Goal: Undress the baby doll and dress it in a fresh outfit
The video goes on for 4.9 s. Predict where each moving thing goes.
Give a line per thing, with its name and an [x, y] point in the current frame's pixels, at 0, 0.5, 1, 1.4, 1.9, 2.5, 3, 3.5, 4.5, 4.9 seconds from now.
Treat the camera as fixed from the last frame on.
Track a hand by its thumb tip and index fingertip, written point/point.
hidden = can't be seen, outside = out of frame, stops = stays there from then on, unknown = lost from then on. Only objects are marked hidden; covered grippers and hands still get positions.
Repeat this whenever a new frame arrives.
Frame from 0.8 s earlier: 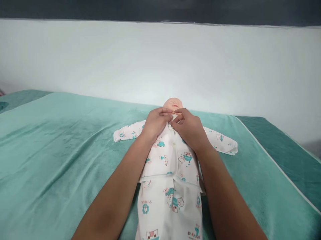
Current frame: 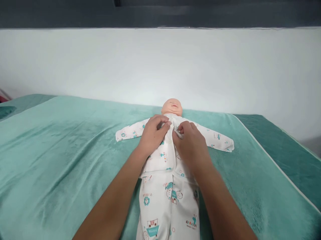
left hand: [169, 122]/[171, 124] [171, 125]/[169, 131] [171, 127]/[169, 131] [171, 126]/[172, 130] [170, 127]/[171, 133] [171, 129]/[172, 134] [167, 131]/[170, 135] [167, 135]/[168, 139] [170, 142]/[167, 143] [172, 142]/[168, 143]
right hand: [176, 131]/[178, 133] [173, 133]/[176, 137] [179, 125]/[181, 134] [176, 126]/[178, 135] [176, 127]/[176, 128] [171, 135]/[171, 129] [170, 135]/[170, 124] [176, 133]/[183, 140] [183, 141]/[183, 141] [178, 138]/[181, 139]

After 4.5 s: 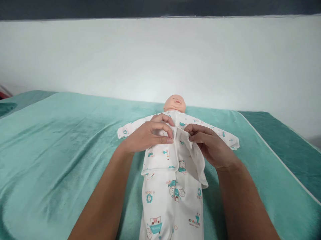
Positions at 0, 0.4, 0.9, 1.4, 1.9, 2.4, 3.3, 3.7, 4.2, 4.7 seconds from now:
left hand: [174, 140]/[171, 140] [177, 140]/[172, 141] [177, 141]/[174, 141] [176, 141]/[171, 138] [178, 146]/[171, 140] [176, 146]/[170, 140] [168, 135]/[165, 138] [153, 117]/[152, 119] [144, 126]/[152, 118] [134, 131]/[136, 121]
right hand: [188, 139]/[188, 138] [184, 135]/[186, 137] [175, 136]/[183, 144] [175, 134]/[181, 142] [173, 137]/[181, 143] [173, 138]/[182, 143] [190, 123]/[191, 134] [156, 170]/[157, 167] [155, 175]/[154, 182] [146, 165]/[149, 172]

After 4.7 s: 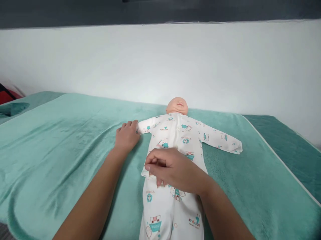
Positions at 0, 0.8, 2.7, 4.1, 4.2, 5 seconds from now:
left hand: [137, 132]/[139, 122] [120, 128]/[117, 122] [138, 126]/[139, 121] [139, 127]/[139, 122] [139, 127]/[139, 122] [144, 131]/[136, 121]
right hand: [148, 165]/[150, 172] [147, 163]/[146, 166] unknown

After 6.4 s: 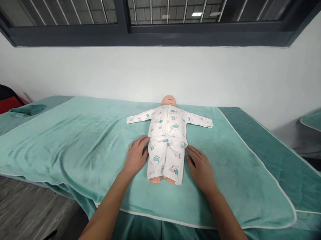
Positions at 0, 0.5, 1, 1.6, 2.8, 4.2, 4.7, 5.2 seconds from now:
crumpled cream baby outfit: hidden hidden hidden hidden hidden outside [97, 200] [163, 138]
left hand: [146, 148]/[150, 139] [152, 178]/[152, 166] [156, 179]/[153, 171] [153, 180]/[152, 172] [156, 124]/[157, 124] unknown
right hand: [188, 155]/[184, 147] [174, 189]/[175, 171] [165, 176]/[160, 177] [171, 180]/[170, 172] [183, 123]/[181, 123] [220, 127]/[211, 127] [226, 133]/[213, 130] [170, 150]/[162, 123]

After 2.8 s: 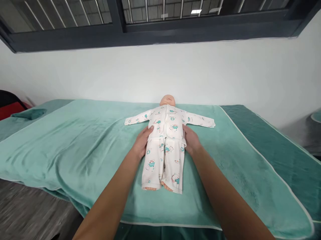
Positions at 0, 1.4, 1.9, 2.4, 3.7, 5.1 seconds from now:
white baby pants with teal prints: [164, 163] [168, 158] stops
crumpled cream baby outfit: hidden outside [90, 206] [158, 140] [213, 132] [226, 138]
right hand: [182, 123]/[180, 123] [221, 127]/[213, 126] [228, 133]/[214, 129] [162, 156]/[156, 125] [220, 138]/[230, 126] [175, 105]/[169, 105]

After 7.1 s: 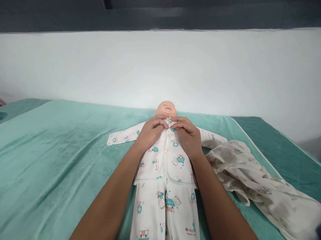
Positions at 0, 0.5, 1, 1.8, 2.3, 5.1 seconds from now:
left hand: [164, 126]/[168, 130] [162, 134]/[169, 131] [161, 133]/[170, 131] [161, 134]/[170, 134] [161, 136]/[170, 138] [169, 152]/[163, 151]
right hand: [178, 126]/[171, 129] [178, 136]/[170, 135] [177, 137]/[168, 137] [174, 136]/[171, 136] [177, 133]/[177, 137] unknown

